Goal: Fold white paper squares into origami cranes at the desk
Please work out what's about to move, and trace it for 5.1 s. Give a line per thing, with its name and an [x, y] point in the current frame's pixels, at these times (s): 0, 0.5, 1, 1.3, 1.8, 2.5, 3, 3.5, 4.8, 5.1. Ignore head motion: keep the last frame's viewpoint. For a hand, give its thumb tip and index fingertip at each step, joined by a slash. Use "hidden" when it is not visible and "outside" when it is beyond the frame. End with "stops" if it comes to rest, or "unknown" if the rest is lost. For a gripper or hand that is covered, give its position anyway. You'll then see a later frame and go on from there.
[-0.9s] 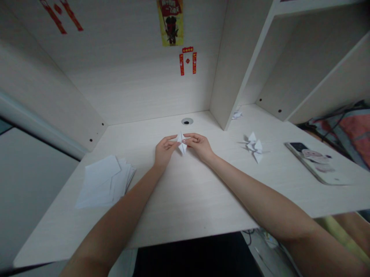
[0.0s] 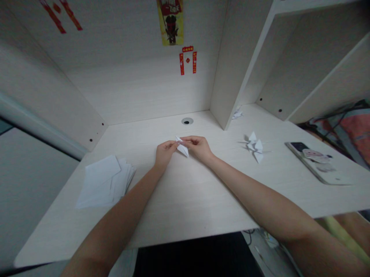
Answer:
white folded paper crane: [182, 148] [181, 145] [180, 148] [179, 148] [178, 148] [182, 140] [178, 138] stops
left hand: [180, 143]/[180, 144] [178, 141]/[180, 144] [178, 141]/[179, 144] [176, 140]/[177, 144] [172, 138]/[176, 141] [168, 136]/[175, 138] [181, 143]/[184, 144] [175, 140]/[179, 143] stops
right hand: [182, 144]/[180, 140] [179, 145]/[187, 153] [178, 148]/[184, 154] [177, 150]/[184, 155] [177, 151]/[184, 155] [183, 142]/[185, 146] [182, 146]/[178, 135] [182, 144]/[179, 135] [186, 141]/[181, 137] [183, 143]/[181, 139]

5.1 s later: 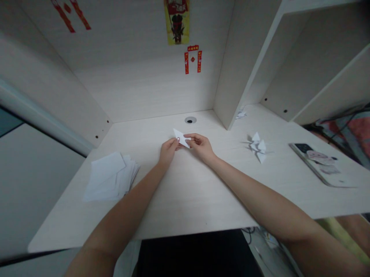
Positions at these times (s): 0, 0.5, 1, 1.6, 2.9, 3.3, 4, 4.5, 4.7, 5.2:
left hand: [180, 138]/[184, 143] [178, 138]/[181, 144] [175, 136]/[179, 141] [175, 136]/[175, 129] [173, 135]/[174, 132] [175, 136]/[175, 132] [172, 135]/[176, 134] [173, 136]/[176, 134] [176, 138]/[179, 136] [175, 138]/[179, 137]
right hand: [186, 141]/[184, 138] [183, 146]/[182, 137] [184, 146]/[180, 143] [184, 144]/[183, 145] [184, 142]/[184, 144] [187, 140]/[185, 142] [187, 142]/[184, 141] [185, 144]/[182, 138] stops

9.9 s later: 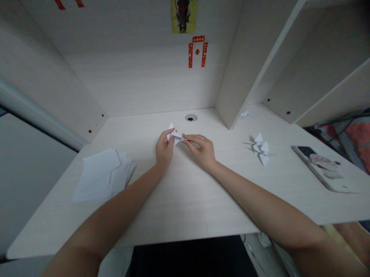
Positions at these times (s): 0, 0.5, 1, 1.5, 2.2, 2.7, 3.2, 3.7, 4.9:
white folded paper crane: [175, 134] [176, 135] [176, 136] [178, 138] [182, 137] [183, 137] [182, 138] [184, 136] [187, 135]
left hand: [174, 137]/[175, 131] [176, 138]/[176, 132] [179, 140]/[179, 133] [182, 142]/[176, 133] [185, 143]/[183, 130] [185, 143]/[182, 131] [183, 142]/[183, 133] [184, 143]/[182, 133] [185, 143]/[186, 135]
right hand: [186, 142]/[182, 137] [187, 141]/[182, 138] [187, 142]/[182, 139] [188, 140]/[186, 128] [184, 142]/[183, 135] [189, 139]/[184, 131] [188, 140]/[183, 134] [190, 138]/[185, 132] [193, 137]/[188, 127]

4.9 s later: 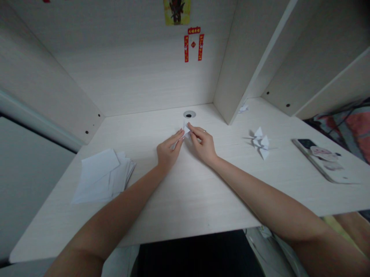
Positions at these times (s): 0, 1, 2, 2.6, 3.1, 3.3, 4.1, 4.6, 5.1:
white folded paper crane: [185, 132] [182, 136] [184, 137] [184, 137] [185, 137] [185, 137] [185, 141] stops
right hand: [192, 134]/[186, 124] [188, 137]/[185, 133] [186, 136]/[183, 134] [186, 136]/[186, 133] [187, 135]/[186, 134] [187, 134]/[187, 133] [185, 136]/[190, 132] [183, 138]/[183, 133] [182, 141]/[182, 144]

